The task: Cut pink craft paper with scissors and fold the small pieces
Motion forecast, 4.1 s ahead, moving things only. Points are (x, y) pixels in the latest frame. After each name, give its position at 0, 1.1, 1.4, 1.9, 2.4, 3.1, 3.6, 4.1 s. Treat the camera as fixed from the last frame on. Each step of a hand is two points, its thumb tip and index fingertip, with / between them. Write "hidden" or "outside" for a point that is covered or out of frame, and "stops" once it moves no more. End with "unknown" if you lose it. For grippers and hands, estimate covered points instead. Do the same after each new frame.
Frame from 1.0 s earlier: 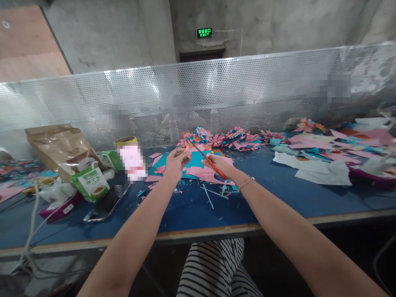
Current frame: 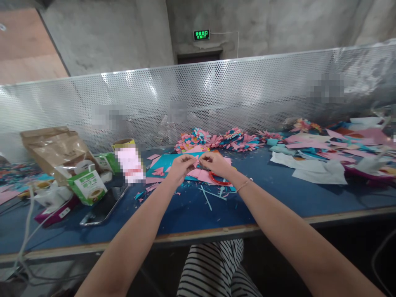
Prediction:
small pink paper piece: (197, 162) (197, 162) (198, 163) (195, 161) (195, 160) (196, 162) (198, 162) (188, 154)
right hand: (202, 161)/(201, 165) (202, 161)/(199, 162) (204, 162)/(201, 164) (207, 157)/(209, 163) (208, 157)/(203, 156) (199, 162)/(199, 162) (201, 162)/(201, 164) (213, 174)/(216, 169)

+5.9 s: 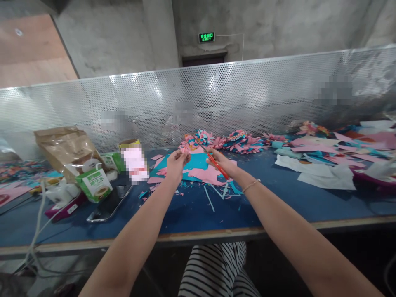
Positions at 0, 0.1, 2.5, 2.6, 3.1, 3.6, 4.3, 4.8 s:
red-handled scissors: (214, 163) (212, 162) (212, 162) (212, 161) (216, 169) (218, 177) stops
small pink paper piece: (185, 151) (185, 151) (190, 152) (191, 151) (196, 160) (202, 163) (203, 164) (201, 161)
left hand: (189, 151)/(186, 153) (189, 151)/(186, 152) (193, 153)/(191, 154) (195, 153)/(193, 155) (200, 161)/(198, 159) (203, 165)/(201, 163) (203, 162)/(202, 163) (200, 160)/(199, 162)
right hand: (206, 161)/(204, 156) (205, 163)/(204, 159) (205, 164)/(205, 161) (204, 164)/(206, 158) (217, 171)/(216, 166) (205, 162)/(204, 164) (205, 164)/(206, 167) (203, 161)/(202, 165)

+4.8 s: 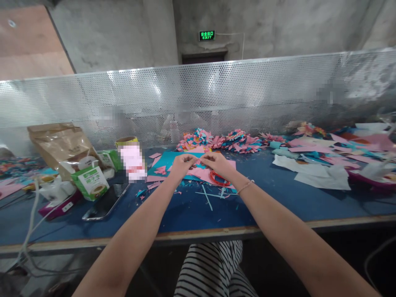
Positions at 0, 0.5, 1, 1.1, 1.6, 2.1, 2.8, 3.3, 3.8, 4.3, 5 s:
small pink paper piece: (199, 160) (201, 159) (202, 158) (202, 158) (198, 154) stops
left hand: (199, 159)/(197, 161) (201, 163)/(200, 161) (200, 157)/(200, 160) (200, 158)/(200, 160) (200, 160)/(198, 155) (199, 159)/(198, 154) (199, 157)/(198, 152) (199, 156)/(197, 153) (199, 156)/(198, 153) (200, 158)/(199, 154) (202, 160)/(201, 155)
right hand: (201, 160)/(201, 164) (203, 158)/(205, 162) (205, 157)/(204, 158) (204, 159)/(204, 159) (202, 160)/(201, 159) (202, 160)/(199, 160) (202, 158)/(200, 158) (202, 158)/(200, 159) (201, 158)/(201, 160) (201, 158)/(204, 155) (202, 158)/(205, 157)

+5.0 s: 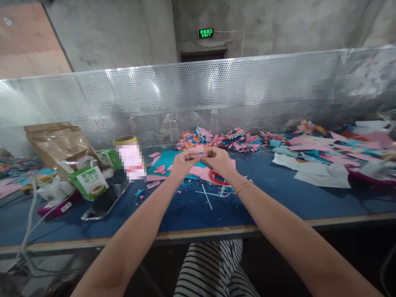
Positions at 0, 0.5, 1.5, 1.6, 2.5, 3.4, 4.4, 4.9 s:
small pink paper piece: (199, 151) (197, 151) (198, 152) (198, 152) (198, 151) (197, 151) (189, 154) (163, 160)
left hand: (202, 159)/(200, 154) (200, 158)/(198, 151) (202, 159)/(199, 158) (201, 159)/(199, 158) (201, 158)/(197, 156) (200, 157)/(198, 155) (191, 156)/(190, 155) (164, 160)/(167, 161)
right hand: (201, 157)/(204, 156) (201, 157)/(202, 158) (202, 156)/(202, 154) (201, 156)/(202, 154) (202, 155)/(202, 154) (201, 158)/(200, 154) (204, 158)/(203, 154) (218, 177)/(218, 172)

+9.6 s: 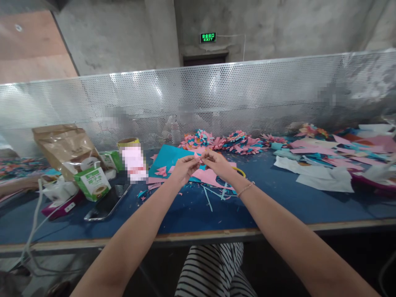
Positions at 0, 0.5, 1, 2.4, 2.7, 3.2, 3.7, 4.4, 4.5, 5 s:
right hand: (203, 160)/(202, 161) (203, 158)/(199, 158) (202, 159)/(196, 155) (205, 158)/(199, 157) (204, 158)/(199, 158) (202, 159)/(202, 160) (204, 159)/(203, 160) (204, 161)/(200, 160) stops

